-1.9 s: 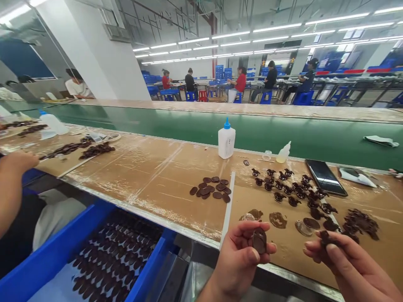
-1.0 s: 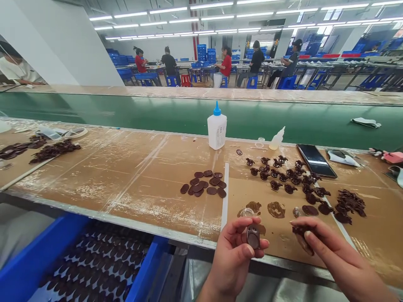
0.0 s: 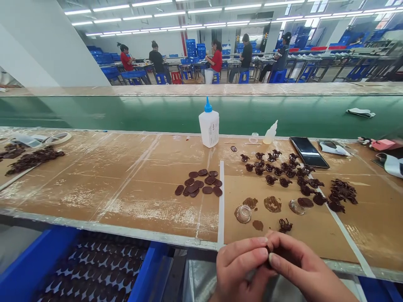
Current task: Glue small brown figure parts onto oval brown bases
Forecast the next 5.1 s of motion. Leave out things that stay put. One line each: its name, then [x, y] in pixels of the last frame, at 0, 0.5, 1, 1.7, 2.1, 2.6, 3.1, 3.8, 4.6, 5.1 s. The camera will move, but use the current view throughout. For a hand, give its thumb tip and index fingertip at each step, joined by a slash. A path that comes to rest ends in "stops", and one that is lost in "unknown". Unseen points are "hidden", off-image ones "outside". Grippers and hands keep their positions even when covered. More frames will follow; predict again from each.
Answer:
oval brown base: [268, 252] [270, 248] [275, 255] [240, 243] [229, 233] [219, 230] [221, 225] stops
small brown horse figure: [285, 225] [285, 225] [285, 225] [298, 210] [305, 202] [261, 202] [307, 193] [305, 195] stops
left hand: [279, 270]/[272, 255] [267, 257]/[266, 251] [282, 280]/[272, 265] [245, 263]/[236, 231] [233, 248]/[225, 227] [219, 240]/[216, 221] [221, 237]/[217, 216] [223, 233]/[218, 214] stops
right hand: [267, 253]/[264, 262] [274, 243]/[272, 247] [292, 236]/[287, 225] [292, 224]/[278, 218] [307, 206]/[303, 206] [264, 202]/[267, 203] [309, 198]/[312, 199] [306, 199]/[309, 199] [305, 199]/[308, 197] [304, 199]/[309, 203]

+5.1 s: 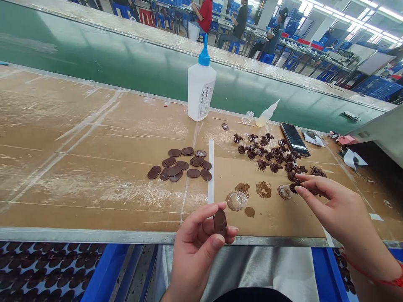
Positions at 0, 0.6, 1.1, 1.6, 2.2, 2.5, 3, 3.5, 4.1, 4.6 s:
oval brown base: [220, 223] [220, 223] [220, 223] [220, 224] [268, 253] [377, 289] outside outside outside outside
small brown horse figure: [296, 185] [297, 184] [297, 183] [295, 184] [347, 201] [395, 226] outside outside outside outside
left hand: [222, 236]/[216, 211] [221, 234]/[216, 210] [221, 234]/[215, 210] [221, 234]/[216, 210] [281, 281]/[258, 233] outside/[355, 263] unknown
right hand: [299, 188]/[299, 191] [299, 188]/[300, 193] [298, 185]/[299, 189] [296, 186]/[297, 189] [353, 199]/[327, 198] [396, 225]/[379, 225] outside outside outside outside

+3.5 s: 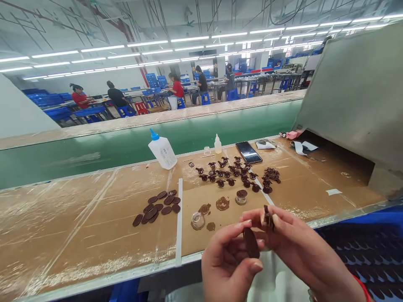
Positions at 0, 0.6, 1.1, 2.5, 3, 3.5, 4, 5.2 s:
oval brown base: [251, 243] [246, 246] [248, 249] [250, 254] [244, 254] [243, 257] [241, 258] [237, 255]
small brown horse figure: [268, 219] [259, 239] [260, 246] [259, 255] [254, 252] [251, 255] [248, 255] [245, 254]
left hand: [263, 269]/[242, 231] [260, 274]/[239, 235] [261, 280]/[241, 239] [259, 287]/[242, 253] [255, 282]/[239, 250] [255, 287]/[237, 258] [252, 287]/[235, 259] [250, 282]/[232, 257]
right hand: [269, 217]/[251, 217] [262, 244]/[257, 245] [262, 248]/[258, 244] [260, 256]/[261, 254] [257, 261]/[263, 255] [254, 259]/[253, 256] [250, 259]/[250, 260] [249, 260]/[246, 256]

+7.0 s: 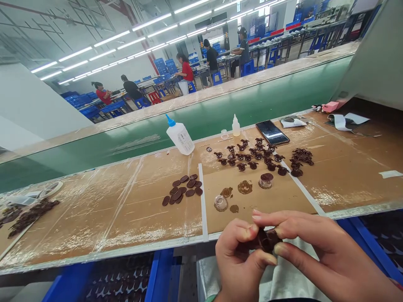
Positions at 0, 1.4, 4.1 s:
oval brown base: [264, 240] [259, 237] [279, 185]
small brown horse figure: [272, 239] [267, 236] [277, 183]
left hand: [278, 265]/[257, 243] [262, 250]/[250, 227] unknown
right hand: [276, 241]/[277, 243] [278, 243]/[264, 215] [293, 183]/[292, 177]

